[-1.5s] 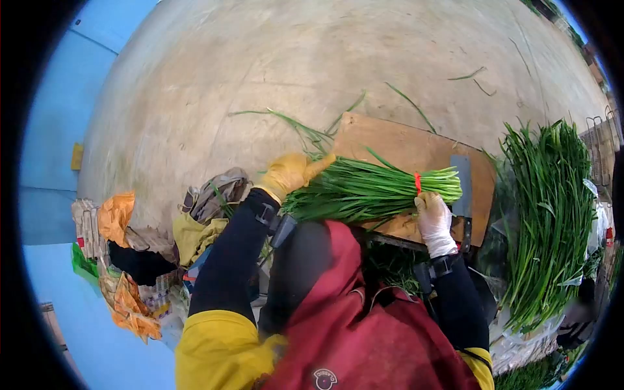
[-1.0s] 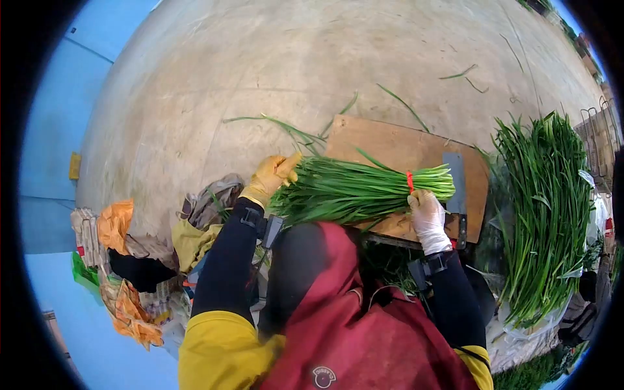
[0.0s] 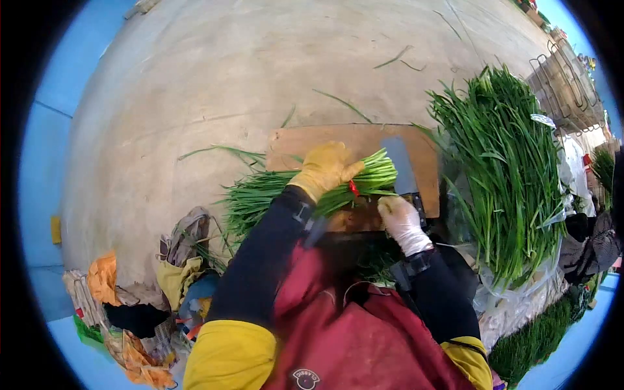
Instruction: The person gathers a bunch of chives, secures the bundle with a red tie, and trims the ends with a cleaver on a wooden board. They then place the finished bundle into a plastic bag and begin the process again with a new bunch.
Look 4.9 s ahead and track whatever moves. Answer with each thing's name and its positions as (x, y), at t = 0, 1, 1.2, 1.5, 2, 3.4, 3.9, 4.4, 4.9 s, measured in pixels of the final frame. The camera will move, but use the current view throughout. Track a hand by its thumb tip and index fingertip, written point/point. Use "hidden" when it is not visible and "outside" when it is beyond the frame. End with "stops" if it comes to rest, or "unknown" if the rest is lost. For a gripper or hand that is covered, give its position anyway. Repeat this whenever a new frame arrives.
chive bundle with red tie: (307, 190) (306, 192) (294, 192) (299, 191) (299, 190) (292, 193) (294, 193) (287, 185) (288, 171)
cleaver with black handle: (404, 177) (401, 174) (402, 177) (408, 180) (399, 177) (385, 182) (369, 170) (372, 180) (362, 211)
left hand: (361, 167)/(348, 156) (361, 197)/(353, 178) (346, 199)/(338, 182) (361, 197)/(354, 148) (365, 178)/(361, 162) (361, 191)/(353, 173) (356, 192)/(353, 174) (354, 175)/(335, 152) (313, 161)/(294, 135)
right hand: (381, 206)/(381, 202) (407, 205)/(422, 185) (405, 201)/(415, 189) (409, 206)/(412, 197) (406, 210)/(409, 196) (394, 210)/(400, 211) (375, 195)/(380, 196) (380, 206)/(384, 208) (413, 166)/(417, 163)

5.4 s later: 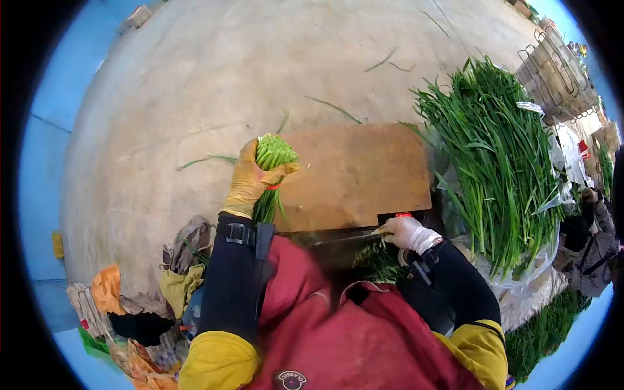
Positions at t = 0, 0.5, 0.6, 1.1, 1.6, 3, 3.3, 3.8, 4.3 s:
chive bundle with red tie: (270, 180) (201, 215) (199, 260) (359, 301) (437, 299) (439, 326) (294, 355) (295, 359) (296, 353)
cleaver with black handle: (346, 239) (362, 203) (387, 223) stops
left hand: (290, 169)/(271, 142) (205, 178)/(165, 120) (178, 220)/(133, 141) (290, 291)/(304, 204) (450, 333)/(459, 283) (430, 369)/(484, 297) outside/(315, 355) (281, 360)/(294, 323) (300, 364)/(308, 329)
right hand: (386, 241)/(377, 232) (347, 235)/(365, 174) (304, 274)/(325, 205) (368, 319)/(356, 264) (428, 324)/(418, 277) (413, 344)/(402, 313) (369, 335)/(359, 314) (372, 361)/(362, 338) (370, 325)/(369, 318)

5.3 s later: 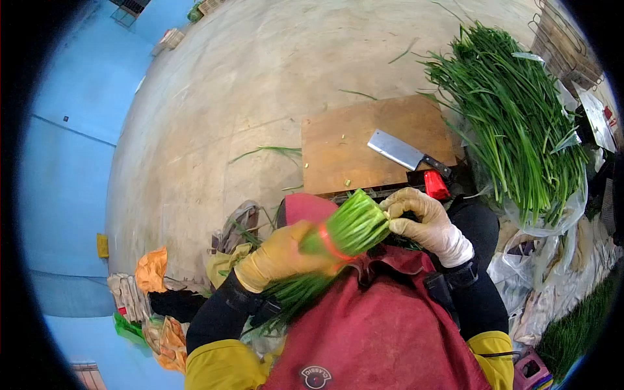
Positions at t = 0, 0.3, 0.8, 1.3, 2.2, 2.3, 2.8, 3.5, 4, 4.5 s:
chive bundle with red tie: (322, 249) (326, 254) (333, 268) (330, 260) (317, 247) (314, 245) (294, 243) (295, 249) (305, 249) (300, 248)
single chive stalk: hidden hidden hidden hidden (351, 221) (350, 218) (399, 229) (314, 168) stops
single chive stalk: hidden hidden hidden hidden hidden hidden hidden hidden (327, 220) (362, 198)
left hand: (330, 267)/(322, 236) (339, 277)/(327, 234) (332, 288)/(329, 215) (336, 288)/(338, 231) (329, 272)/(313, 216) (325, 270)/(307, 214) (306, 269)/(281, 217) (310, 273)/(284, 220) (316, 276)/(298, 222) (313, 274)/(291, 221)
right hand: (392, 227)/(390, 215) (404, 212)/(388, 197) (392, 246)/(376, 217) (402, 241)/(395, 228) (372, 227)/(377, 223) (381, 212)/(386, 208) (502, 152)/(503, 154) (367, 246)/(370, 241) (345, 226)/(335, 213) (408, 160)/(406, 155)

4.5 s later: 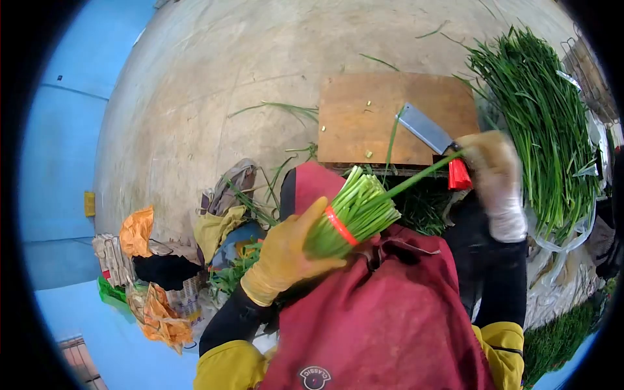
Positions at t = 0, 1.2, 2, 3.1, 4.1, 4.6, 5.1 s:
chive bundle with red tie: (330, 232) (329, 230) (328, 224) (324, 229) (330, 247) (347, 248) (372, 235)
few loose chive stalks: hidden (373, 207) (397, 179) hidden hidden hidden hidden
left hand: (341, 263)/(324, 199) (336, 265)/(318, 200) (338, 257)/(320, 193) (333, 261)/(318, 197) (329, 289)/(319, 209) (345, 268)/(356, 212) (359, 277)/(371, 197)
right hand: (469, 150)/(468, 145) (394, 216)/(390, 196) (434, 154)/(429, 149) (378, 200)/(371, 183) (397, 229)/(380, 219) (414, 210)/(401, 186) (473, 180)/(460, 187)

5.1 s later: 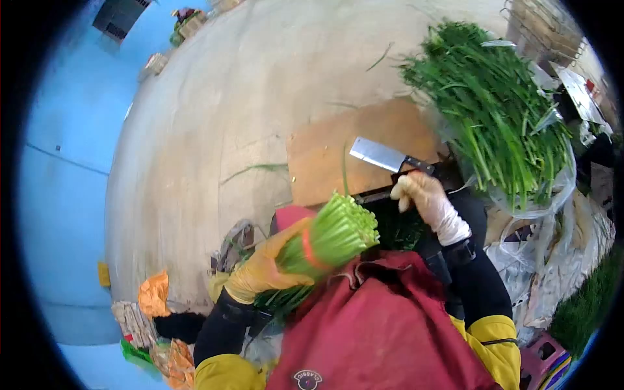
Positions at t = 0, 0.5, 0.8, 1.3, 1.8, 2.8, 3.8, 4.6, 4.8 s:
chive bundle with red tie: (312, 249) (552, 216) (564, 291) (487, 371) (476, 385) hidden hidden hidden hidden
red tie strip: hidden hidden hidden hidden hidden hidden (428, 176) (362, 185) (361, 185)
left hand: (312, 284)/(307, 222) (552, 265)/(577, 166) (483, 290)/(511, 259) (489, 272)/(504, 245) (456, 252)/(472, 223) (368, 208)/(371, 196) (412, 216)/(418, 199) (349, 142)/(361, 142) (352, 153)/(359, 150)
right hand: (400, 184)/(394, 194) (505, 275)/(505, 196) (569, 301)/(572, 288) (490, 375)/(486, 383) (478, 346)/(478, 346) (433, 188)/(422, 177) (445, 187)/(443, 185) (407, 212)/(399, 209) (402, 204)/(395, 200)

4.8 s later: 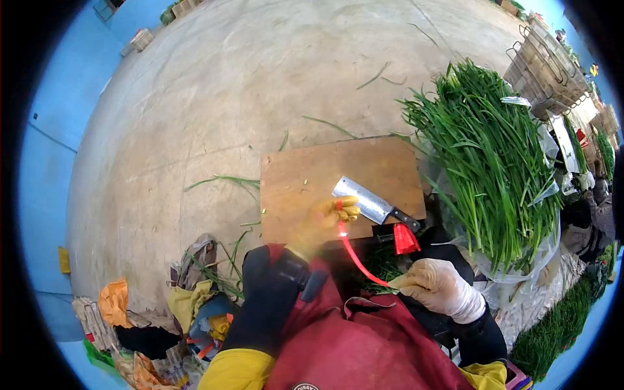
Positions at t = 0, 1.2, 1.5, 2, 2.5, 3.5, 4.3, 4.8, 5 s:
red tie strip: (355, 256) (353, 190) (352, 188) (355, 187) (357, 205) (353, 248) (356, 251) (350, 226) (363, 200)
left hand: (345, 210)/(353, 206) (317, 209)/(317, 195) (309, 193)/(309, 184) (329, 177)/(326, 164) (318, 176)/(317, 166) (325, 206)/(349, 194) (317, 209)/(325, 206) (309, 172)/(315, 162) (314, 180)/(315, 170)
right hand: (402, 292)/(394, 286) (354, 229)/(354, 226) (363, 234)/(352, 215) (351, 230)/(354, 232) (370, 253)/(365, 248) (393, 261)/(386, 261) (407, 266)/(401, 263) (378, 280)/(374, 276) (376, 247)/(377, 247)

